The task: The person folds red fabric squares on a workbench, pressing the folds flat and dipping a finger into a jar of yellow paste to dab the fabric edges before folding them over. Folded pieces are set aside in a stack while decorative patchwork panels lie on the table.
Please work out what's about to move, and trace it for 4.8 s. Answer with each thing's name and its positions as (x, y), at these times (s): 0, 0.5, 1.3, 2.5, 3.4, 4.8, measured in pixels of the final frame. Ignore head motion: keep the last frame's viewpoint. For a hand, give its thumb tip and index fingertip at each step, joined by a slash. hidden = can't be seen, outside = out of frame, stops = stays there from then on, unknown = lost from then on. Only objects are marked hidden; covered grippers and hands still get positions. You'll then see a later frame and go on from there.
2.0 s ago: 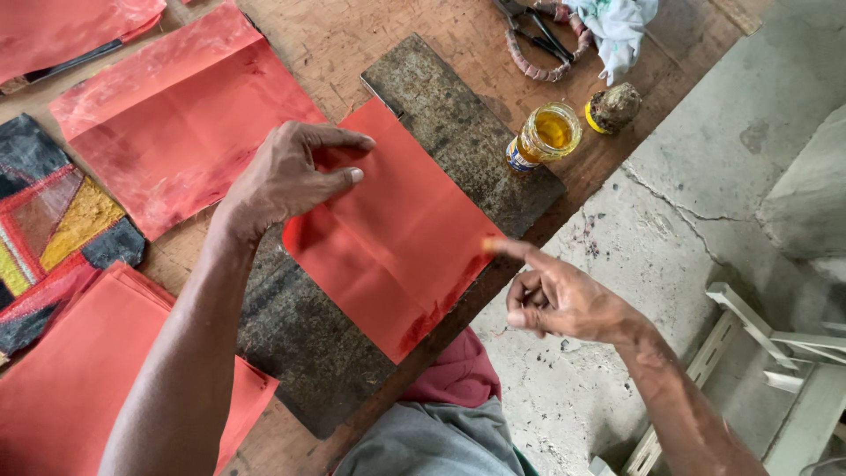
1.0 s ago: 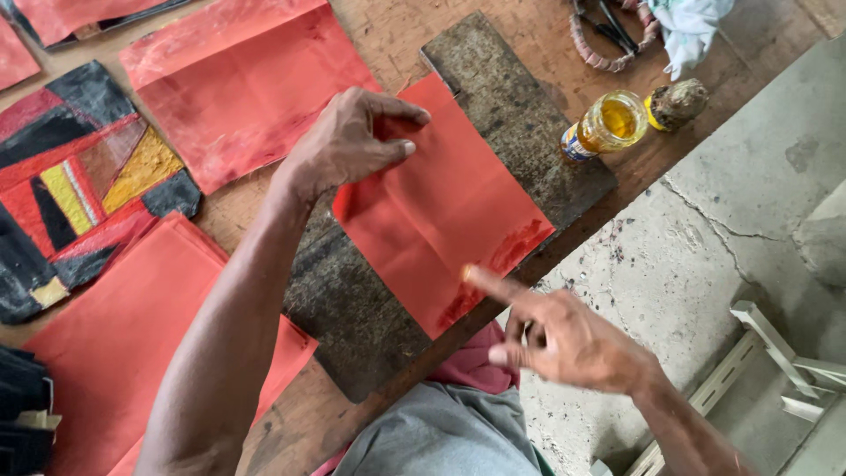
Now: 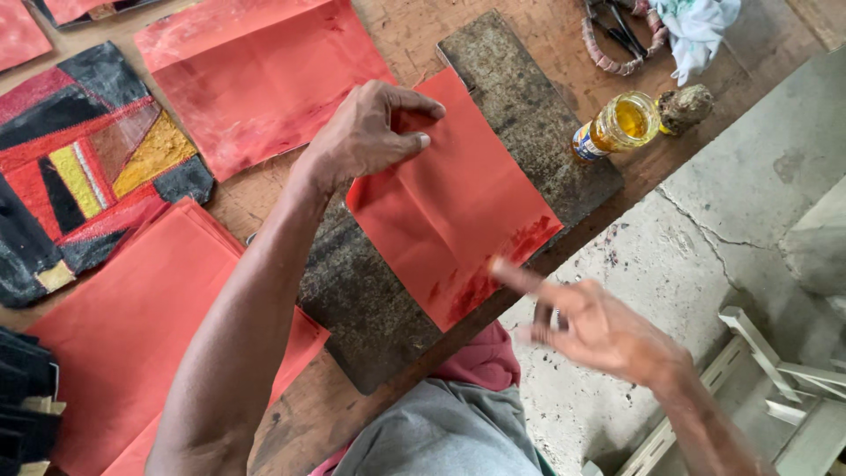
red creased fabric square: (453, 202) (450, 204) (441, 210) (461, 191) (460, 225) (467, 216)
left hand: (416, 142)/(432, 113) (417, 140)/(429, 113) (413, 139)/(428, 117) (442, 259)/(386, 183) (424, 303)/(384, 197) (421, 297)/(392, 203)
right hand: (516, 338)/(498, 260) (510, 332)/(482, 271) (558, 272)/(508, 230) (601, 194)/(600, 140) (581, 304)/(589, 218) (470, 375)/(467, 298)

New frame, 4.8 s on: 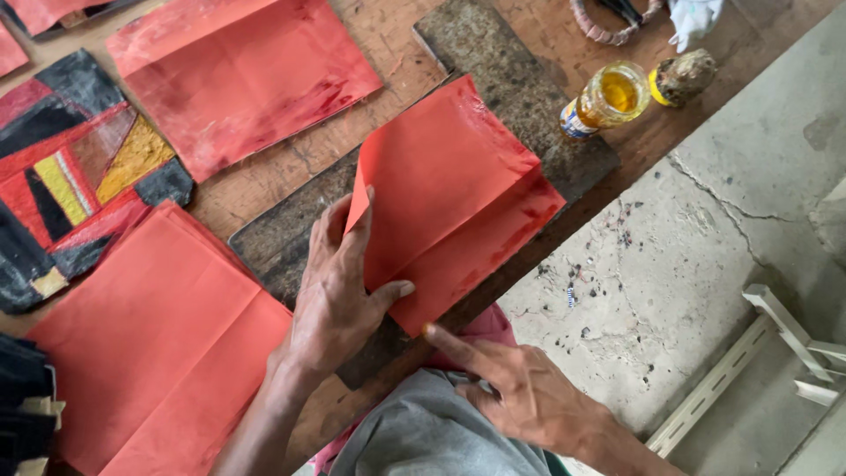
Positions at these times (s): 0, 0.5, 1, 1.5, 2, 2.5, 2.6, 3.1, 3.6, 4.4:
red creased fabric square: (451, 205) (438, 207) (434, 212) (434, 215) (428, 210) (426, 210) (427, 212) (431, 208) (439, 208) (440, 208)
left hand: (408, 290)/(372, 196) (386, 238)/(362, 171) (376, 183)/(380, 171) (396, 168)/(413, 147) (386, 168)/(406, 143) (391, 171)/(406, 141) (391, 171)/(406, 141) (391, 169)/(406, 141) (394, 168)/(412, 138) (395, 163)/(412, 135)
right hand: (462, 367)/(453, 289) (461, 371)/(419, 324) (617, 227)/(617, 151) (606, 165)/(604, 117) (708, 176)/(764, 110) (540, 295)/(525, 215) (529, 307)/(509, 226) (490, 367)/(457, 284) (456, 372)/(419, 292) (510, 326)/(468, 264)

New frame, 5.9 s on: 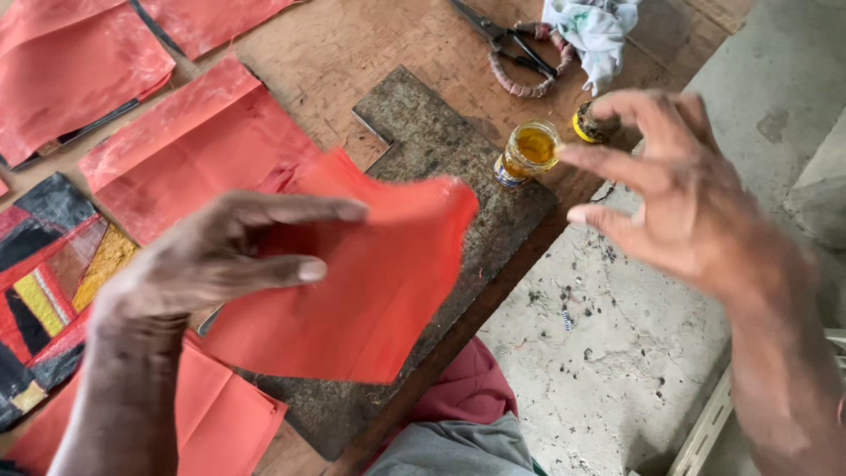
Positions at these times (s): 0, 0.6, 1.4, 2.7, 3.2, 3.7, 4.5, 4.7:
red creased fabric square: (354, 275) (387, 175) (390, 252) (407, 250) (386, 257) (390, 257) (388, 252) (387, 248)
left hand: (318, 274)/(350, 213) (376, 211)/(307, 152) (401, 316)/(337, 251) (386, 313)/(338, 248) (329, 249)/(320, 202) (320, 228)/(303, 186) (311, 197)/(301, 179) (330, 200)/(300, 160)
right hand: (574, 227)/(562, 174) (572, 196)/(547, 141) (529, 332)/(517, 253) (459, 423)/(418, 354) (500, 337)/(479, 270) (501, 328)/(475, 300) (583, 198)/(585, 166) (607, 232)/(635, 176)

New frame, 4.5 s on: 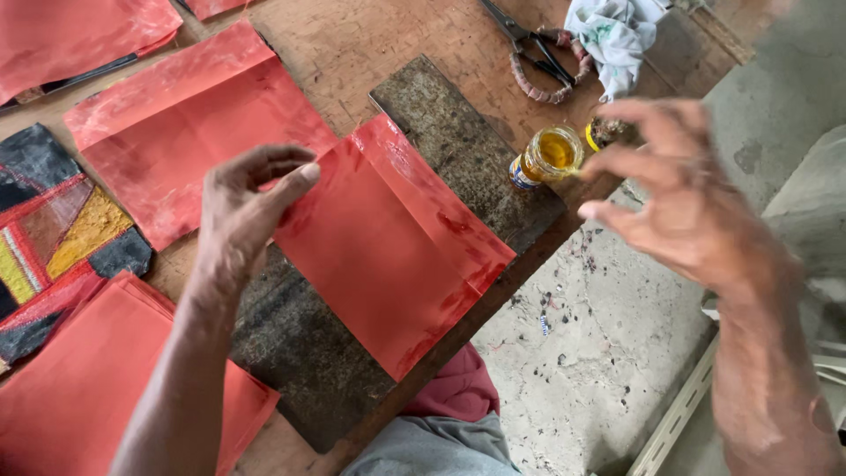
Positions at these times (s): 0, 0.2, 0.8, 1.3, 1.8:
left hand: (319, 179)/(307, 159) (337, 184)/(309, 140) (341, 194)/(355, 171) (335, 233)/(361, 169) (337, 224)/(363, 162)
right hand: (596, 207)/(602, 177) (626, 243)/(660, 190) (479, 359)/(456, 276) (445, 400)/(413, 322) (485, 371)/(439, 312)

